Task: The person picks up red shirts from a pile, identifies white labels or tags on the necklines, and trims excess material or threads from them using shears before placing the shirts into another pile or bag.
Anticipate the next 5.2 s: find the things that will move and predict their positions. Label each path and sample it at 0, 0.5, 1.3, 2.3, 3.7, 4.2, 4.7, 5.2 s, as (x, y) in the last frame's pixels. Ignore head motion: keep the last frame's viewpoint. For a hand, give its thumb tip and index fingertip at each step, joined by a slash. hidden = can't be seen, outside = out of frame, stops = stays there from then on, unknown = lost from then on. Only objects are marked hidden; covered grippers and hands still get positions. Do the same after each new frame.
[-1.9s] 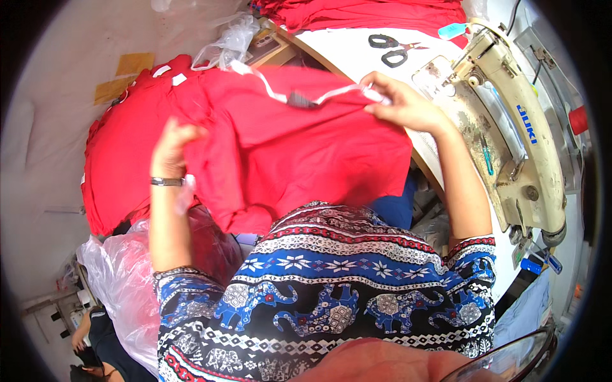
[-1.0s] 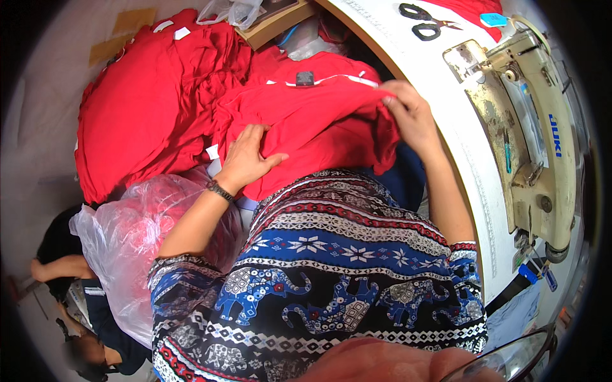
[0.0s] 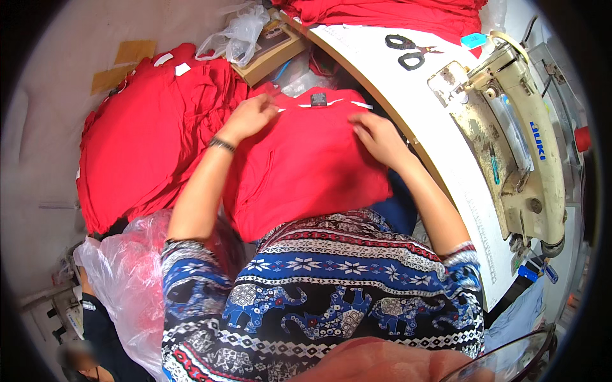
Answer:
red shirt with white neck tape: (308, 158) (298, 151) (298, 160) (317, 153) (311, 153) (312, 153) (318, 162) (322, 165)
left hand: (275, 113)/(271, 105) (310, 195)/(315, 185) (298, 192)/(306, 184) (314, 159)/(309, 156) (324, 153)/(316, 139) (325, 151)/(320, 136) (359, 65)/(357, 59) (387, 59)/(381, 49)
right hand: (359, 128)/(353, 118) (364, 165)/(365, 162) (359, 141)/(365, 137) (327, 168)/(323, 161) (326, 165)/(331, 157) (331, 161)/(329, 159) (335, 157)/(327, 155) (335, 153)/(326, 152)

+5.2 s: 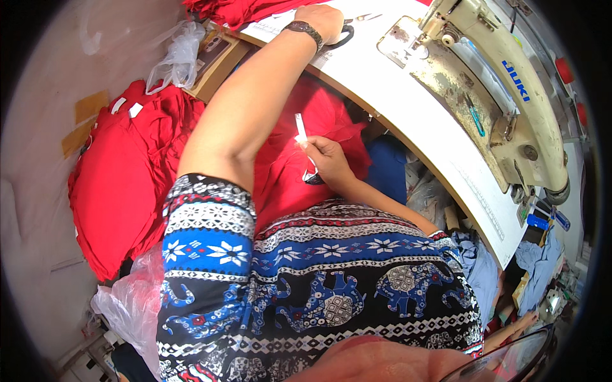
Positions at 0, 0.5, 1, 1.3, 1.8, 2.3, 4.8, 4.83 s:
black-handled shears: (346, 25) (243, 166) (263, 171) (264, 172) (291, 44) (343, 16) stops
red shirt with white neck tape: (296, 158) (278, 158) (277, 158) (278, 159) (278, 159) (293, 165) (271, 157) (271, 157)
red shirt with white neck tape: (124, 177) (124, 177) (124, 177) (124, 177) (124, 177) (124, 177) (215, 76) (231, 91)
left hand: (334, 35)/(326, 27) (224, 188)/(225, 173) (246, 195)/(246, 177) (245, 195)/(249, 179) (278, 60)/(269, 50) (350, 50)/(340, 28) (114, 130)/(117, 119) (131, 148)/(136, 138)
right hand: (303, 144)/(295, 145) (299, 145)/(291, 148) (297, 157)/(290, 160) (298, 158)/(290, 163) (331, 125)/(335, 106) (347, 118)/(343, 118) (373, 42)/(360, 17) (375, 72)/(362, 48)

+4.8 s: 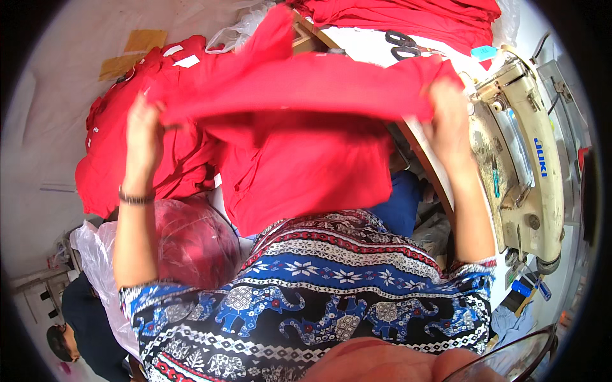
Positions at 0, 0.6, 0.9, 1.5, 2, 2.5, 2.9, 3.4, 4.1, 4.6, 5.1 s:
red shirt with white neck tape: (292, 84) (301, 171) (306, 173) (314, 180) (311, 182) (316, 178) (309, 181) (308, 184) (309, 181) (309, 184) (311, 185)
left hand: (160, 108)/(167, 99) (266, 125)/(277, 113) (276, 121)/(272, 117) (322, 156)/(325, 150) (322, 167)/(323, 164) (327, 175)/(328, 169) (318, 160)/(321, 157) (316, 156)/(318, 147) (314, 155)/(313, 150) (318, 165)/(321, 160) (321, 167)/(326, 159)
right hand: (424, 110)/(421, 85) (355, 158)/(349, 152) (338, 125)/(336, 113) (333, 162)/(334, 155) (331, 168)/(329, 163) (339, 134)/(349, 135) (333, 159)/(329, 144) (332, 160)/(331, 143) (343, 172)/(350, 164) (326, 172)/(334, 158) (329, 171)/(339, 158)

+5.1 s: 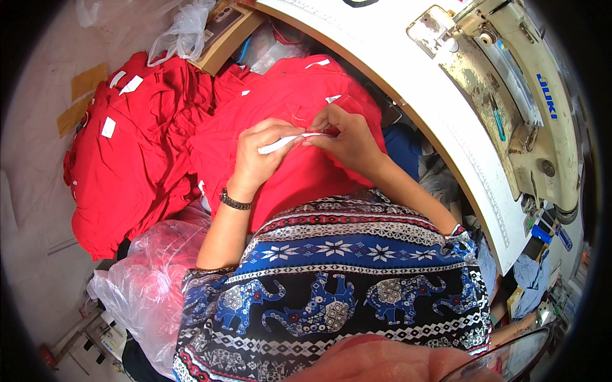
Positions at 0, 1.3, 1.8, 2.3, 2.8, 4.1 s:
left hand: (297, 141)/(300, 131) (286, 143)/(297, 140) (285, 126)/(284, 120) (285, 122)/(284, 115) (291, 117)/(298, 115) (331, 31)/(329, 18)
right hand: (308, 143)/(315, 126) (308, 130)/(307, 120) (309, 124)/(307, 121) (304, 124)/(303, 123) (306, 128)/(306, 130) (303, 130)/(300, 133)

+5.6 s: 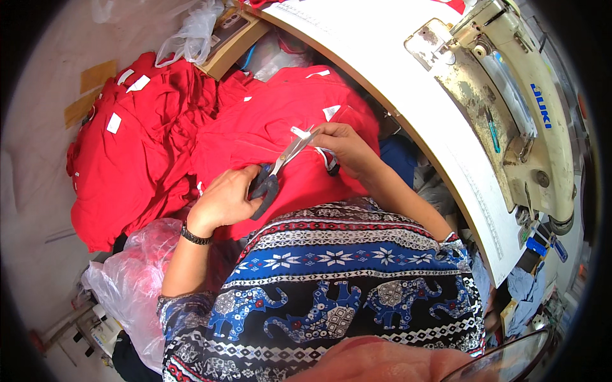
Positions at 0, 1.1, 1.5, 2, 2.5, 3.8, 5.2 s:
black-handled shears: (275, 169) (375, 44) (396, 32) stops
red shirt with white neck tape: (287, 167) (291, 167) (297, 157) (270, 154) (270, 154) (270, 154) hidden
red shirt with white neck tape: (129, 155) (129, 155) (129, 155) (129, 155) (116, 162) (235, 162) (273, 155)
left hand: (260, 197)/(255, 182) (358, 40)/(357, 30) (352, 89)/(346, 66) (188, 125)/(182, 104) (111, 143)/(113, 145) (169, 122)/(182, 106) (254, 113)/(251, 108)
right hand: (311, 141)/(305, 142) (330, 168)/(336, 153) (342, 132)/(341, 127) (315, 119)/(322, 87) (381, 131)/(383, 123) (286, 192)/(276, 158) (348, 156)/(341, 139)

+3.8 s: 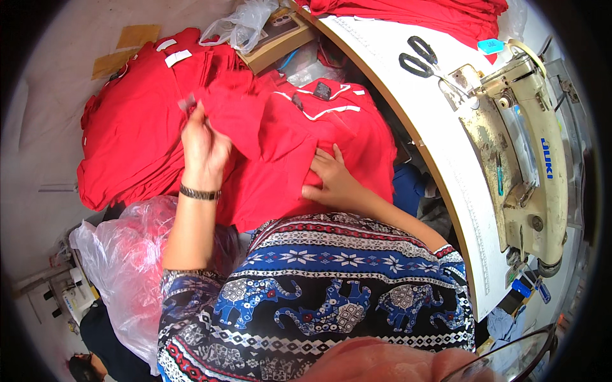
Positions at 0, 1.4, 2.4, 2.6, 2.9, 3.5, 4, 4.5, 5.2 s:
red shirt with white neck tape: (273, 153) (306, 154) (305, 160) (306, 163) (304, 162) (307, 161) (308, 160) (312, 158) (315, 156)
left hand: (201, 101)/(218, 88) (285, 114)/(283, 108) (296, 154)/(297, 140) (309, 171)/(305, 161) (314, 146)/(320, 141) (316, 156)/(321, 152) (318, 162)/(319, 163) (319, 159)/(324, 151) (323, 164)/(329, 158)
right hand: (301, 195)/(297, 161) (367, 173)/(363, 156) (319, 152)/(324, 148) (324, 149)/(324, 147) (325, 153)/(325, 152) (324, 161)/(328, 156) (347, 149)/(353, 147) (335, 159)/(333, 153) (338, 161)/(333, 155)

